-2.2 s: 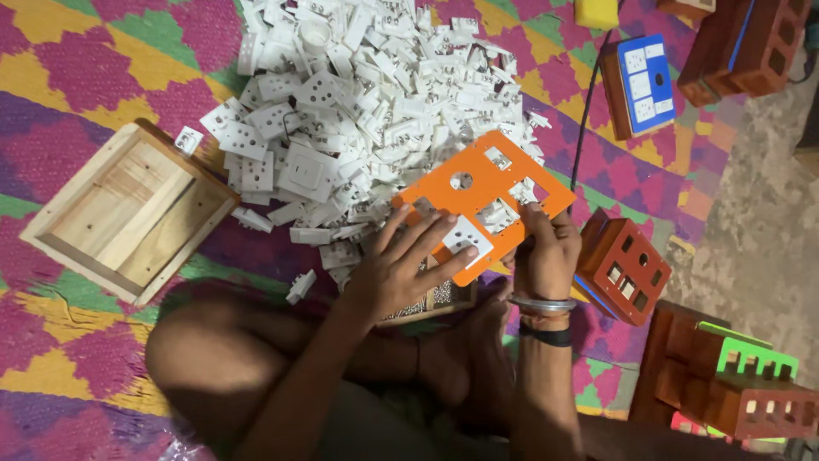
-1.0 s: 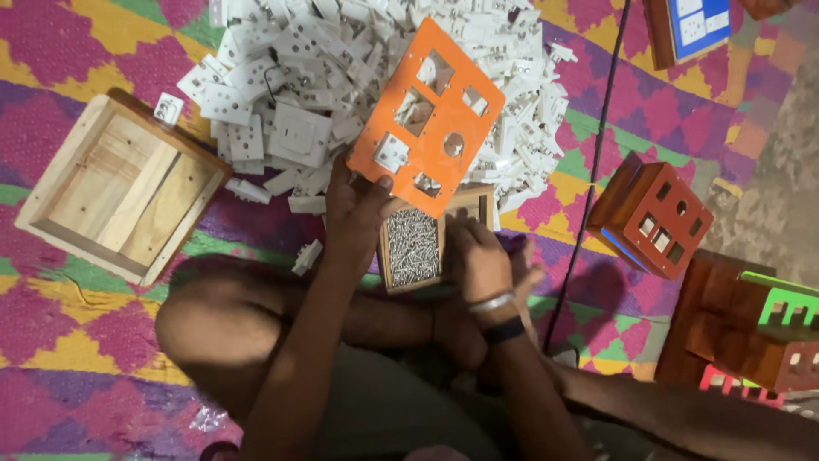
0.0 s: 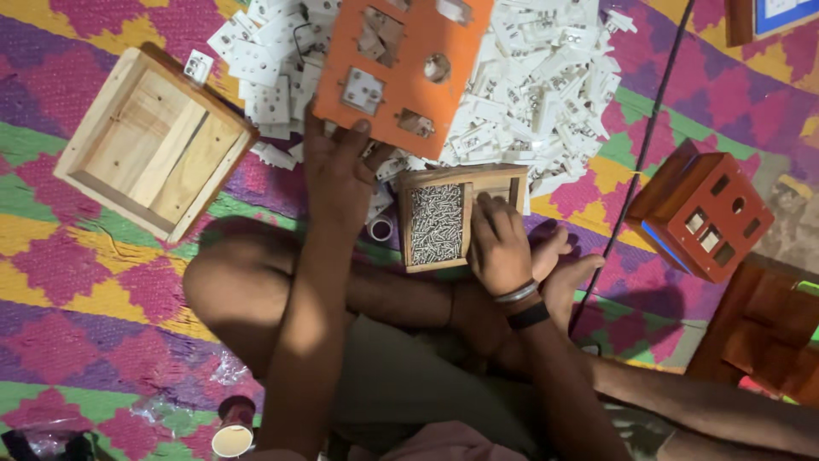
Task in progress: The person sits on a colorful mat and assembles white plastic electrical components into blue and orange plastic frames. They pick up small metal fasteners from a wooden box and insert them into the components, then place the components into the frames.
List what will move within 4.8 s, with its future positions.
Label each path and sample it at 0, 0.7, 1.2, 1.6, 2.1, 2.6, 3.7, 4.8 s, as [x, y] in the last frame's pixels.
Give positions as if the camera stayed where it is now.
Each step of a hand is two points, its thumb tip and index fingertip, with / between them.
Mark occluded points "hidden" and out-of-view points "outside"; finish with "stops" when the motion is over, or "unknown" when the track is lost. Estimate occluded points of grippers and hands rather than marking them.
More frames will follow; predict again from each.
orange plastic switch plate with white socket: [403, 58] [314, 30] [318, 32] [323, 37] [332, 40] [343, 42] [351, 37] [356, 34]
small white plastic part with round collar: [380, 229] [464, 237] [518, 242] [497, 203] [493, 213] [495, 229] [488, 236] [487, 227]
left hand: [366, 126]/[337, 86] [295, 115]/[255, 80] [299, 116]/[260, 83] [306, 116]/[267, 84] [311, 116]/[273, 82] [320, 118]/[282, 83] [326, 113]/[292, 80] [331, 110]/[295, 75]
right hand: [478, 233]/[475, 204] [382, 251]/[378, 226] [512, 247]/[522, 231] [491, 220]/[498, 199] [487, 220]/[507, 192] [492, 237]/[509, 208] [478, 235]/[498, 212] [489, 236]/[503, 220]

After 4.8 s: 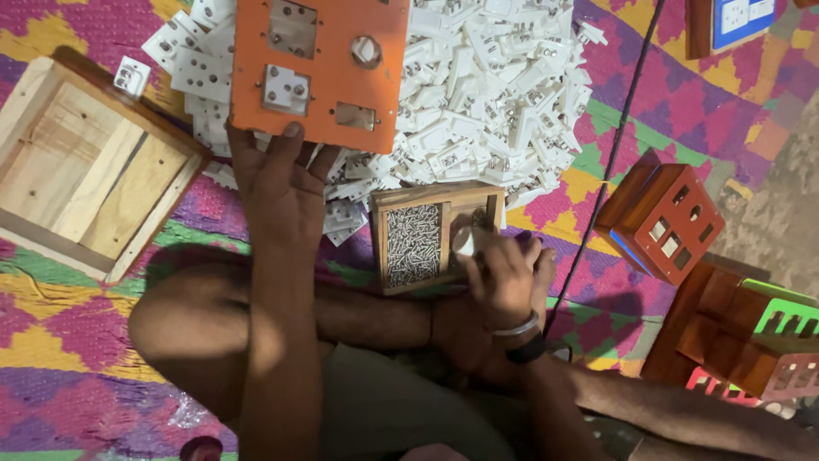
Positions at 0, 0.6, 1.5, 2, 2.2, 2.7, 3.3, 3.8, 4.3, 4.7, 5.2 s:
orange plastic switch plate with white socket: [322, 46] [319, 42] [315, 40] [318, 43] [316, 41] [319, 43] [315, 41] [314, 42] [327, 37] [355, 51] [401, 78]
small white plastic part with round collar: [463, 241] [463, 236] [476, 225] [469, 214] [465, 238] [462, 229] [461, 224] [497, 248] [480, 196] [488, 156] hidden
left hand: [296, 132]/[252, 90] [292, 130]/[246, 89] [291, 130]/[247, 89] [294, 129]/[248, 87] [294, 131]/[248, 88] [294, 129]/[253, 88] [291, 128]/[249, 87] [289, 128]/[247, 88] [299, 125]/[259, 82] [319, 132]/[287, 88] [360, 145]/[333, 102]
right hand: [466, 253]/[480, 237] [467, 249]/[475, 233] [470, 239]/[482, 210] [461, 225]/[482, 201] [458, 248]/[473, 223] [455, 234]/[472, 218] [456, 223]/[470, 209] [504, 249]/[511, 238] [475, 204]/[489, 197] [506, 206]/[512, 198] [457, 263]/[459, 232]

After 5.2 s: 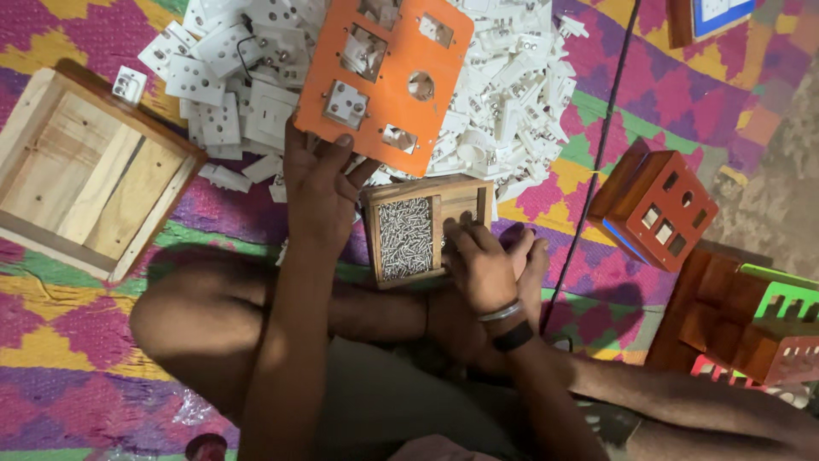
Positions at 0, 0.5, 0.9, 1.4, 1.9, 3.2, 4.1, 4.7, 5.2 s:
orange plastic switch plate with white socket: [384, 74] [415, 82] [444, 102] [451, 99] [443, 92] [444, 105] stops
left hand: [347, 141]/[320, 101] [376, 150]/[355, 109] [401, 164]/[386, 123] [412, 167]/[398, 126] [404, 168]/[386, 127] [400, 175]/[383, 134] [399, 174]/[381, 134] [397, 173]/[379, 133] [400, 173]/[376, 130]
right hand: [451, 256]/[451, 225] [457, 255]/[455, 248] [465, 197]/[462, 193] [444, 150]/[437, 149] [427, 152]/[432, 145] [427, 165]/[432, 152] [415, 170]/[431, 150] [418, 176]/[426, 163] [434, 155]/[427, 157]

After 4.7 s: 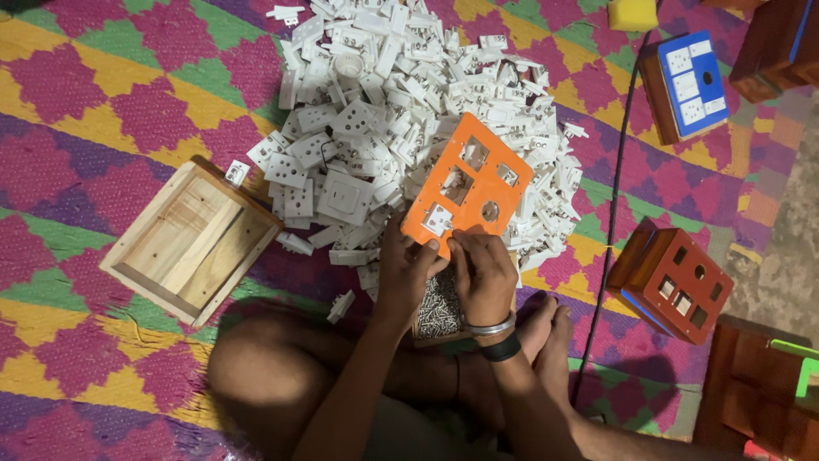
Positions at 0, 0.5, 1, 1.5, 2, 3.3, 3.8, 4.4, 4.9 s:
orange plastic switch plate with white socket: [468, 187] [468, 189] [468, 187] [461, 189] [457, 186] [469, 192] [454, 196] [458, 191] [477, 204]
right hand: [453, 244]/[460, 233] [465, 228]/[459, 229] [461, 228]/[463, 226] [446, 237]/[452, 236] [448, 252]/[445, 239] [453, 235]/[458, 228] [560, 278]/[548, 263] [548, 298]/[533, 286] [517, 264]/[524, 243]

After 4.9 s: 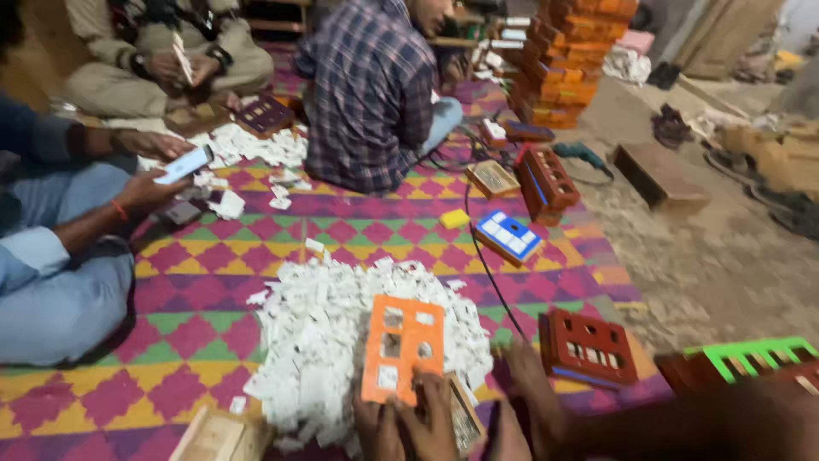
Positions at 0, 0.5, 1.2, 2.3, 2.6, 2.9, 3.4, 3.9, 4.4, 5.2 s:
orange plastic switch plate with white socket: [404, 348] [406, 359] [406, 395] [402, 411] [404, 410] [404, 410] [404, 410] [404, 412] [391, 412] [377, 404]
left hand: [392, 389]/[372, 366] [398, 403]/[379, 384] [403, 453]/[371, 438] [392, 455]/[373, 437] [389, 453]/[374, 435] [392, 456]/[375, 440] [394, 459]/[376, 437] outside/[388, 436] outside/[355, 447] [380, 457]/[355, 446]
right hand: [455, 379]/[453, 362] [402, 418]/[404, 392] [436, 405]/[437, 379] [449, 413]/[454, 391] [407, 448]/[414, 425] [401, 457]/[410, 433] [405, 454]/[410, 438] [405, 449]/[409, 441] [411, 448]/[413, 446] [445, 429]/[446, 430]

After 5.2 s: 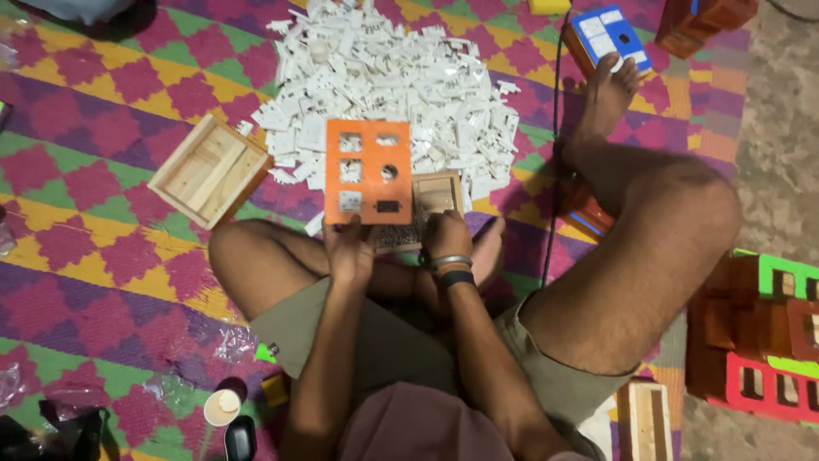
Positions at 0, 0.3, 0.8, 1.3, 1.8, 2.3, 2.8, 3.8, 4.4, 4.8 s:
orange plastic switch plate with white socket: [369, 172] [391, 176] [404, 183] [413, 189] [415, 190] [424, 193] [430, 198] [427, 192] [427, 190] [422, 196]
left hand: [357, 216]/[339, 200] [374, 217]/[352, 196] [383, 221]/[366, 200] [390, 225]/[376, 201] [389, 226]/[380, 205] [401, 226]/[387, 202] [407, 232]/[384, 198] [401, 232]/[389, 202] [397, 233]/[387, 207] [396, 231]/[386, 211]
right hand: [428, 220]/[430, 221] [432, 222]/[430, 220] [433, 193]/[429, 190] [408, 199]/[404, 195] [410, 201]/[405, 202] [416, 200]/[418, 196] [408, 209]/[408, 202] [399, 206]/[402, 205] [399, 204]/[405, 203] [394, 202]/[406, 204]

